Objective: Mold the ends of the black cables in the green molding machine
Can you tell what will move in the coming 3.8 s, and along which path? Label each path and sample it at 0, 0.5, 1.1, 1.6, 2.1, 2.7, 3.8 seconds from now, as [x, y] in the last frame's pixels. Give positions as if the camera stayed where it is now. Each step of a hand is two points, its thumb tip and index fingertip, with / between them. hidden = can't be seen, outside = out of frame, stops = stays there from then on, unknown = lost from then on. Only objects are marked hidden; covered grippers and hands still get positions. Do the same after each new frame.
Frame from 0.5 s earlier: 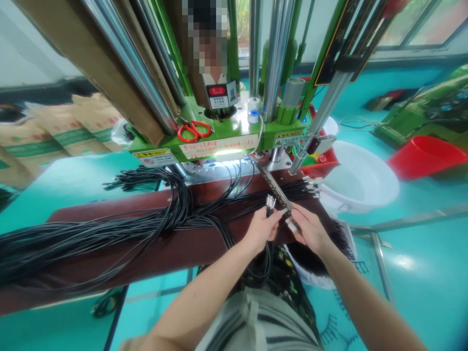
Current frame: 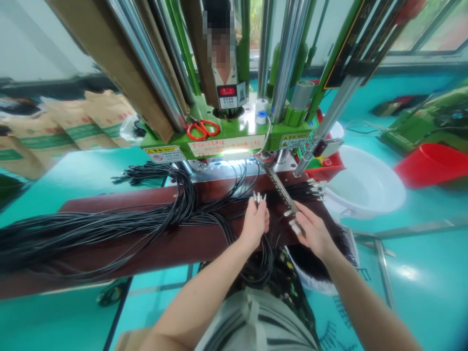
long metal plug holder bar: [284, 193] [278, 192] [278, 193] [276, 199] [278, 200] [274, 203] [277, 206]
left hand: [271, 199]/[268, 206] [280, 204]/[277, 215] [259, 194]/[262, 200] [270, 201]/[265, 209] [249, 193]/[254, 197] [263, 201]/[258, 209] [254, 197]/[246, 216]
right hand: [294, 212]/[290, 202] [293, 214]/[287, 203] [292, 214]/[286, 204] [290, 217]/[284, 206] [290, 215]/[285, 206] [288, 218]/[281, 207] [292, 219]/[283, 209]

